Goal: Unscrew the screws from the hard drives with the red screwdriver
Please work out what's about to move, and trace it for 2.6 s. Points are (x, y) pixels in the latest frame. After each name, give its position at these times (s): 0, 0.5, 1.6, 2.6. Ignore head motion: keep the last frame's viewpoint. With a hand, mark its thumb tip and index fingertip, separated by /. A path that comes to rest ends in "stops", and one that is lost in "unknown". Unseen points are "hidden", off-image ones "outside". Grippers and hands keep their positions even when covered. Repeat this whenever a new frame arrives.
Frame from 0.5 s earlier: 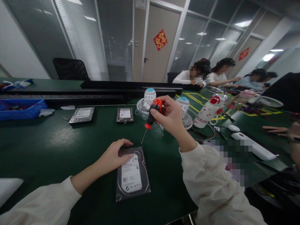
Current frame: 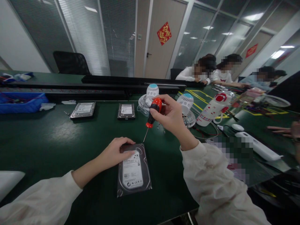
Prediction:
right hand: (150, 110)/(152, 103) (149, 110)/(151, 103) (141, 116)/(143, 103) (143, 114)/(143, 101)

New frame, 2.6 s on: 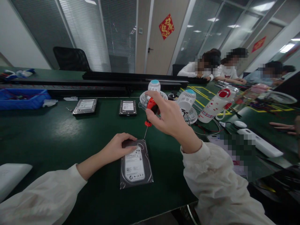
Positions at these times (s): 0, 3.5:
left hand: (136, 147)/(137, 141) (126, 124)/(125, 130)
right hand: (145, 109)/(145, 97) (150, 105)/(152, 102)

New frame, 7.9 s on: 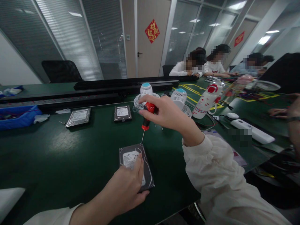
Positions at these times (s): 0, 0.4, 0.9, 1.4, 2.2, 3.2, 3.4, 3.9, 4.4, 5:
right hand: (140, 112)/(138, 104) (143, 112)/(136, 103) (142, 112)/(138, 102) (144, 112)/(136, 99) (145, 113)/(141, 104) (141, 112)/(144, 108) (143, 112)/(138, 103) (141, 111)/(136, 99) (144, 113)/(141, 105) (145, 112)/(142, 104)

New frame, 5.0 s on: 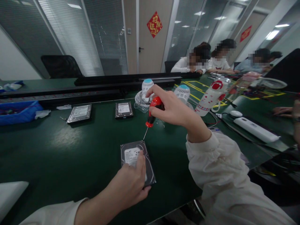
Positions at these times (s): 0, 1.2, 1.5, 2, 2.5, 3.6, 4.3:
right hand: (147, 109)/(145, 100) (144, 108)/(141, 95) (147, 109)/(142, 97) (146, 108)/(150, 103) (148, 112)/(148, 102) (146, 110)/(150, 106) (148, 110)/(149, 106)

